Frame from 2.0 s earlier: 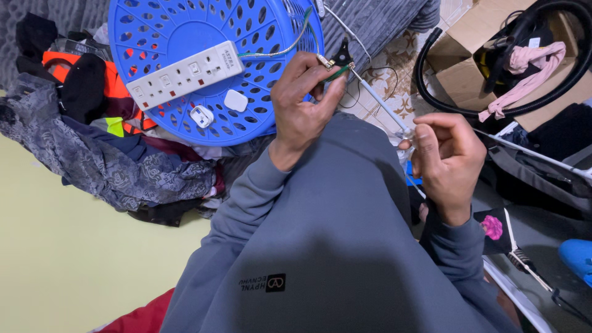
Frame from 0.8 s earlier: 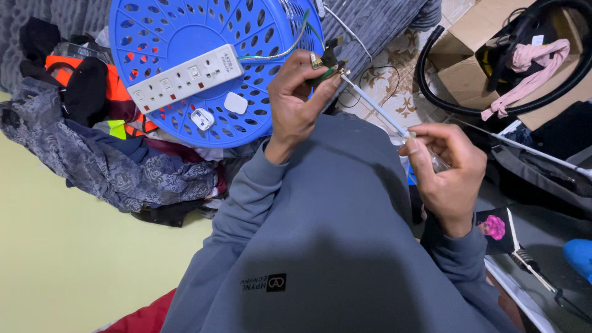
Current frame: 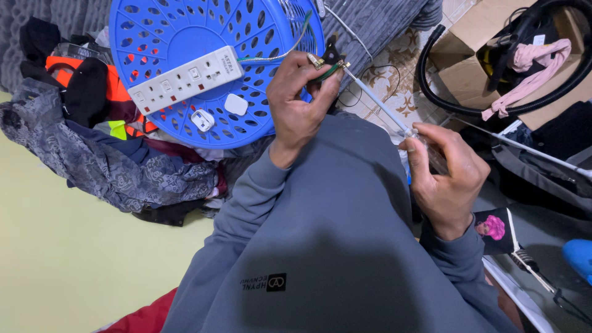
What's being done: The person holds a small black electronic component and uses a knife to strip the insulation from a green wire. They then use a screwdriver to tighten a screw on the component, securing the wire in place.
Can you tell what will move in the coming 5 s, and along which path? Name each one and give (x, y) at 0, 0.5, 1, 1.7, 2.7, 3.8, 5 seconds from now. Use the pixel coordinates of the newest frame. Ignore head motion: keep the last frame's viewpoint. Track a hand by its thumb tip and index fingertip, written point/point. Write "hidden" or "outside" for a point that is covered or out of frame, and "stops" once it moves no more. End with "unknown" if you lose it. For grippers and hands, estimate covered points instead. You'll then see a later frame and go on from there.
clear-handled screwdriver: (394, 120) (390, 124) (386, 122) (389, 118) (380, 121) (379, 121) (383, 116)
right hand: (411, 135)/(420, 126) (413, 134)/(403, 128) (401, 137)/(393, 135) (405, 136)/(407, 125) (387, 143)/(385, 127) (388, 135)/(386, 115) (391, 137)/(395, 114)

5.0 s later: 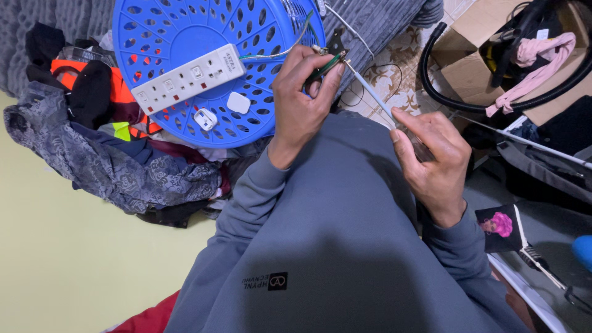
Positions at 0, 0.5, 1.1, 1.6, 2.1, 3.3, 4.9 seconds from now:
black plug component with green wire: (334, 48) (338, 50) (344, 54) (345, 59) (345, 60) (325, 47) (265, 110)
clear-handled screwdriver: (387, 111) (388, 112) (389, 116) (389, 124) (389, 126) (398, 106) (257, 17)
left hand: (339, 65)/(334, 57) (340, 68)/(335, 57) (341, 73)/(337, 61) (337, 80)/(336, 68) (338, 80)/(336, 68) (330, 69)/(328, 59) (275, 128)/(268, 114)
right hand: (395, 132)/(399, 108) (395, 133)/(399, 110) (396, 135)/(401, 111) (401, 140)/(396, 122) (414, 133)/(393, 126) (414, 126)/(403, 114) (268, 18)/(260, 10)

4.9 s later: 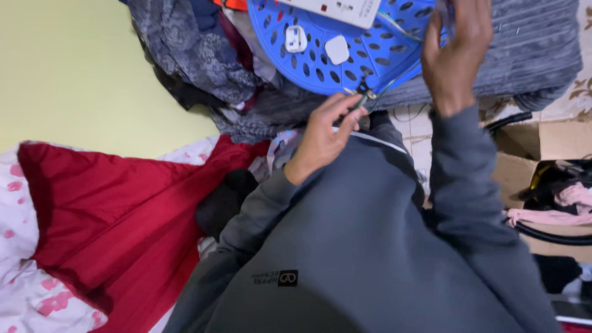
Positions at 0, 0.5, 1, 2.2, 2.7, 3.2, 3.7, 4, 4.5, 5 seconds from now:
black plug component with green wire: (364, 92) (337, 65) (340, 60) (344, 83) (317, 84) (313, 72) (307, 58) (319, 76) (358, 131) (377, 138)
clear-handled screwdriver: (448, 13) hidden hidden hidden hidden outside outside outside outside hidden
white plug housing with pin slots: (296, 39) (296, 39) (296, 39) (296, 39) (296, 39) (289, 56) (274, 58) (297, 76) (355, 104) (380, 117)
left hand: (358, 113)/(362, 96) (338, 87)/(347, 75) (340, 79)/(353, 73) (337, 117)/(349, 99) (276, 72)/(262, 29) (285, 71)/(281, 40) (266, 73)/(266, 40) (289, 95)/(292, 60) (350, 119)/(354, 91) (358, 111)/(385, 101)

